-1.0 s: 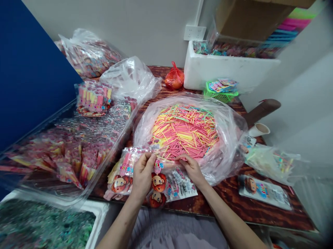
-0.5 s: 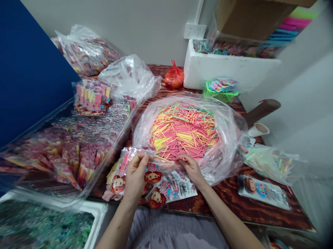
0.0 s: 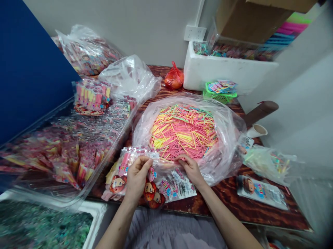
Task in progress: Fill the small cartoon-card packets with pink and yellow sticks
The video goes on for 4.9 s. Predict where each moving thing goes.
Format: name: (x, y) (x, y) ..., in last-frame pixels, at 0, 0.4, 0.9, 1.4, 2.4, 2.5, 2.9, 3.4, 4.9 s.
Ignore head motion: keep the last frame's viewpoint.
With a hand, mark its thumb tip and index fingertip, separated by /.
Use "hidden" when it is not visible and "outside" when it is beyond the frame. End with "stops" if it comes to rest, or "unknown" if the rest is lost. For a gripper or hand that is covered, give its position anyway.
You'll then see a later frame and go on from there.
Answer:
cartoon-card packet: (151, 180) (151, 176) (152, 179) (158, 183) (161, 195) (163, 197) (164, 202) (154, 191) (141, 173)
bunch of pink sticks: (178, 162) (178, 162) (178, 163) (189, 142) (168, 174) (169, 175) (167, 178) (155, 172) (141, 161)
left hand: (152, 160)/(151, 164) (149, 158)/(148, 161) (153, 162)/(152, 164) (160, 168)/(163, 170) (162, 179)/(166, 175) (162, 180)/(166, 176) (171, 191)/(172, 185) (156, 183)/(157, 177) (168, 186)/(172, 174)
right hand: (179, 160)/(176, 161) (179, 160)/(176, 161) (179, 160)/(176, 161) (186, 144)/(183, 144) (172, 179)/(167, 180) (173, 181)/(168, 182) (188, 174)/(184, 170) (192, 176)/(189, 175) (174, 137)/(174, 140)

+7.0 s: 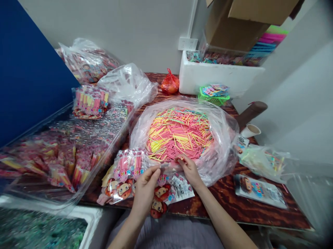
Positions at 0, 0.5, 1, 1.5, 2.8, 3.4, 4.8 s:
cartoon-card packet: (163, 184) (160, 187) (153, 185) (153, 183) (150, 193) (153, 193) (162, 190)
bunch of pink and yellow sticks: (178, 160) (179, 161) (179, 161) (179, 161) (176, 166) (177, 168) (187, 153)
left hand: (160, 171)/(162, 170) (163, 171)/(161, 173) (153, 168)/(152, 166) (151, 166)/(152, 165) (151, 173)/(153, 174) (154, 172)/(156, 173) (164, 172)/(168, 173)
right hand: (178, 160)/(175, 160) (179, 160)/(175, 160) (178, 160)/(175, 160) (179, 160)/(175, 160) (174, 165)/(168, 163) (174, 167)/(167, 166) (183, 151)/(180, 152)

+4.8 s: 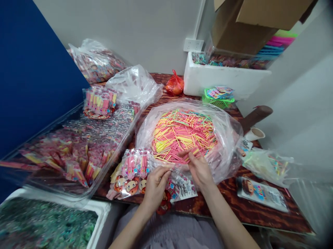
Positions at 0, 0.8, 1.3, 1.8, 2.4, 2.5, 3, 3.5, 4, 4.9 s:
cartoon-card packet: (168, 188) (166, 190) (167, 190) (165, 184) (142, 174) stops
cartoon-card packet: (168, 197) (168, 197) (168, 197) (168, 197) (168, 197) (168, 197) (168, 197) (168, 197) (168, 197) (176, 189)
bunch of pink and yellow sticks: (191, 155) (183, 156) (188, 161) (170, 174) (142, 164) (143, 163) stops
bunch of mostly yellow sticks: hidden hidden hidden hidden hidden hidden hidden (190, 136) (191, 145) (194, 163)
left hand: (169, 172)/(173, 172) (171, 173)/(172, 183) (170, 172)/(174, 176) (165, 171)/(170, 168) (141, 162)/(141, 161) (135, 159)/(134, 156) (134, 160)/(130, 152) (156, 164)/(156, 154) (187, 157)/(186, 142) (174, 176)/(176, 181)
right hand: (189, 153)/(185, 154) (183, 152)/(180, 153) (184, 158)/(181, 160) (177, 164)/(174, 154) (181, 142)/(179, 144) (185, 140)/(184, 140) (185, 138)/(183, 138) (188, 140)/(190, 142) (181, 159)/(179, 158) (190, 163)/(186, 163)

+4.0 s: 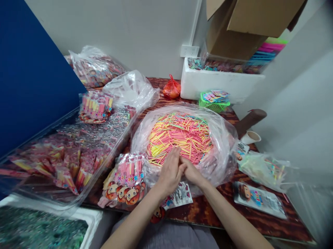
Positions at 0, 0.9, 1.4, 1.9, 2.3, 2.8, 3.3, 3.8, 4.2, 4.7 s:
cartoon-card packet: (163, 208) (170, 196) (167, 194) (157, 189) (151, 185) (150, 188) (148, 192) (146, 196) (150, 194) (161, 195)
bunch of mostly yellow sticks: (187, 149) (189, 168) (189, 168) (189, 167) (190, 165) (189, 162) (197, 148) (194, 150) (192, 152) (193, 166)
left hand: (181, 162)/(180, 147) (169, 182)/(170, 187) (163, 174)/(169, 165) (160, 169)/(157, 169) (155, 171)/(156, 175) unknown
right hand: (175, 164)/(173, 163) (185, 168)/(181, 168) (185, 167)/(181, 168) (185, 168)/(181, 168) (186, 164)/(183, 167) (184, 163)/(183, 164) (193, 150)/(194, 154) (185, 145)/(182, 145) (187, 153)/(185, 153) (188, 167)/(185, 167)

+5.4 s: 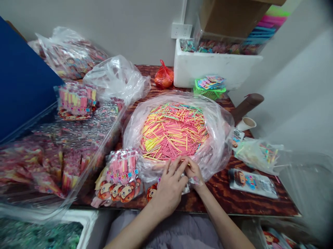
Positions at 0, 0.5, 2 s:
bunch of mostly yellow sticks: (186, 161) (185, 162) (168, 156)
left hand: (183, 182)/(187, 183) (156, 169)/(160, 168) (151, 174)/(155, 180)
right hand: (181, 162)/(178, 163) (181, 162)/(178, 163) (162, 153)/(159, 155)

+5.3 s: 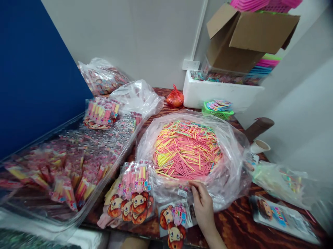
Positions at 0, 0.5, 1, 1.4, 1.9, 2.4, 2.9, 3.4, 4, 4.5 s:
cartoon-card packet: (177, 227) (177, 227) (177, 227) (185, 223) (180, 213) (177, 200) (169, 193) (172, 183) (168, 189) (164, 190)
few pink and yellow sticks: hidden hidden hidden hidden hidden hidden (184, 143) (176, 165) (165, 169) (163, 170)
right hand: (194, 188)/(189, 185) (194, 187)/(189, 186) (195, 187)/(190, 185) (186, 189)/(186, 190) (190, 190)/(190, 192) (187, 175)/(188, 184) (182, 142)/(181, 147) (179, 161)/(186, 172) (186, 142)/(184, 142) (187, 141)/(184, 142)

